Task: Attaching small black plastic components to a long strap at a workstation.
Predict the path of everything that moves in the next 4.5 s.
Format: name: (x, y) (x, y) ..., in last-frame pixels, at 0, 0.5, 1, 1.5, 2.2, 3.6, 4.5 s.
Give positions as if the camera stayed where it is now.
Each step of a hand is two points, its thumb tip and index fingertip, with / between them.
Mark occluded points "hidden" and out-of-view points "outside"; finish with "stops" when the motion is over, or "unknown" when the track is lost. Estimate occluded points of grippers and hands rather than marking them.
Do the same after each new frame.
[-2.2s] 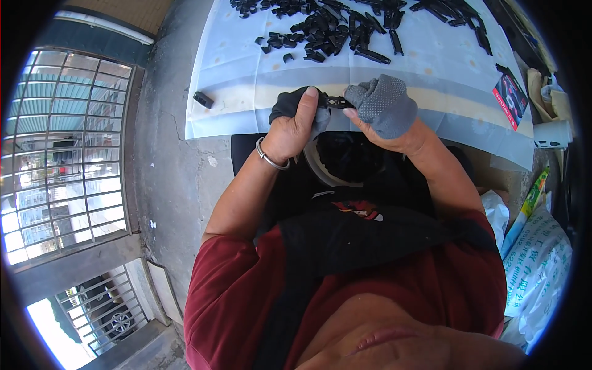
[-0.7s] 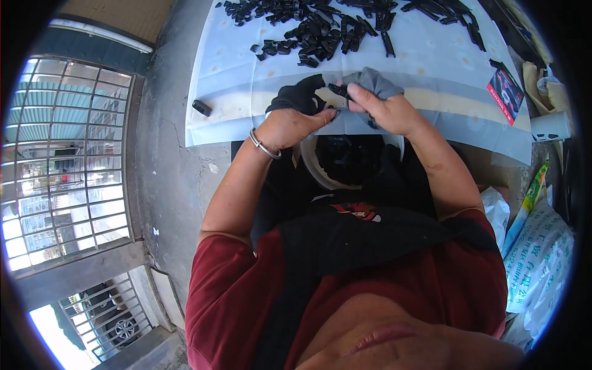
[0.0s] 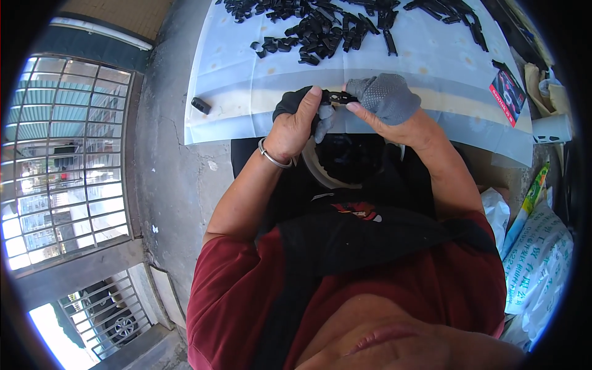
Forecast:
long black plastic piece: hidden hidden hidden (352, 62) (366, 45) (370, 49) (338, 92)
left hand: (313, 86)/(330, 105) (328, 91)/(331, 108) (311, 73)/(305, 63) (309, 75)/(307, 67) (313, 62)/(316, 55) (300, 65)/(291, 59) (325, 82)/(332, 88)
right hand: (353, 106)/(351, 88) (346, 116)/(349, 98) (367, 44)/(363, 31) (364, 72)/(363, 59) (374, 46)/(374, 37) (377, 51)/(387, 45) (334, 100)/(338, 80)

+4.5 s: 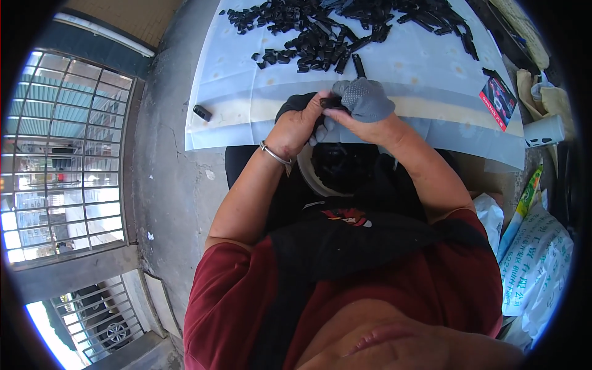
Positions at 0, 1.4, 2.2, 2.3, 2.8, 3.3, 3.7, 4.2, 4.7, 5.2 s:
long black plastic piece: (358, 66) (365, 65) (333, 96) (324, 100) (326, 102) (309, 110) (313, 117) hidden hidden hidden
left hand: (322, 93)/(328, 99) (299, 76)/(303, 65) (327, 115)/(319, 112) (320, 104)/(322, 100) (309, 95)/(312, 107) (285, 107)/(287, 106) (296, 100)/(303, 123) (303, 82)/(297, 79) (312, 66)/(316, 59) (312, 82)/(314, 70)
right hand: (329, 110)/(334, 91) (369, 71)/(369, 60) (336, 109)/(331, 95) (329, 106)/(327, 91) (339, 106)/(337, 92) (326, 117)/(325, 103) (326, 126)/(328, 110) (336, 86)/(343, 79) (359, 69)/(361, 57) (372, 63)/(371, 51)

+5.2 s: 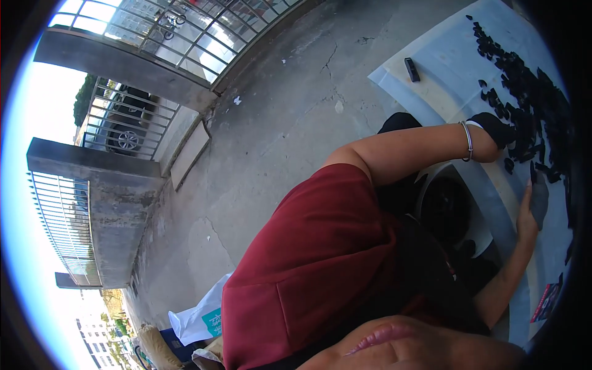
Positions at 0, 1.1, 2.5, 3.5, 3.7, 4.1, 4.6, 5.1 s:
long black plastic piece: (534, 174) (494, 178) hidden hidden hidden hidden hidden hidden
long black plastic piece: hidden hidden (516, 160) (510, 186) (502, 177) (509, 177) (512, 167) (511, 162)
small black plastic clip: hidden hidden hidden hidden hidden (490, 165) (486, 144) (484, 143)
small black plastic clip: hidden hidden hidden hidden hidden hidden (498, 128) (508, 149)
left hand: (497, 149)/(504, 143) (495, 157)/(482, 171) (485, 135)/(487, 127) (498, 189)/(502, 168) (486, 179)/(491, 165) (495, 146)/(488, 166) (499, 120)/(493, 126) (511, 142)/(499, 149)
right hand: (531, 185)/(536, 177) (493, 193)/(504, 183) (516, 174)/(521, 170) (502, 190)/(507, 179) (500, 180)/(507, 172) (509, 187)/(515, 179) (511, 176)/(517, 170) (508, 174)/(517, 164)

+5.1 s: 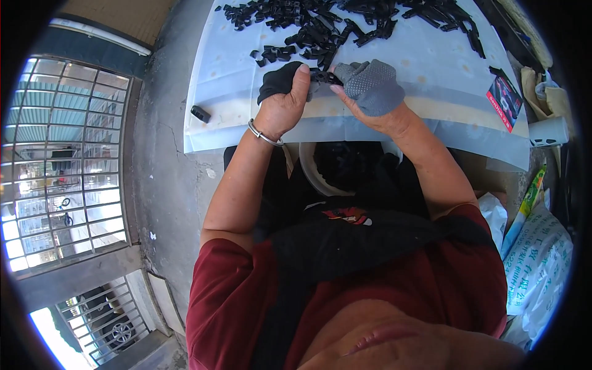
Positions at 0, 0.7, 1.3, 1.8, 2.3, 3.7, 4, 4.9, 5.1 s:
long black plastic piece: hidden hidden (352, 48) (330, 77) (323, 95) hidden hidden hidden hidden
long black plastic piece: hidden hidden hidden hidden hidden (366, 35) (360, 43) (347, 70) (340, 88)
small black plastic clip: hidden hidden hidden hidden hidden hidden hidden (310, 119) (322, 106)
left hand: (305, 66)/(308, 82) (299, 95)/(287, 90) (302, 91)/(305, 87) (319, 89)/(312, 71) (306, 95)/(313, 101) (302, 56)/(301, 49) (308, 55)/(308, 50) (308, 102)/(311, 92) (324, 110)/(328, 98)
right hand: (335, 89)/(334, 70) (347, 66)/(344, 56) (358, 51)/(356, 42) (333, 89)/(324, 73) (318, 104)/(315, 90) (383, 27)/(379, 21) (373, 41)/(375, 34) (359, 78)/(357, 62) (351, 97)/(347, 82)

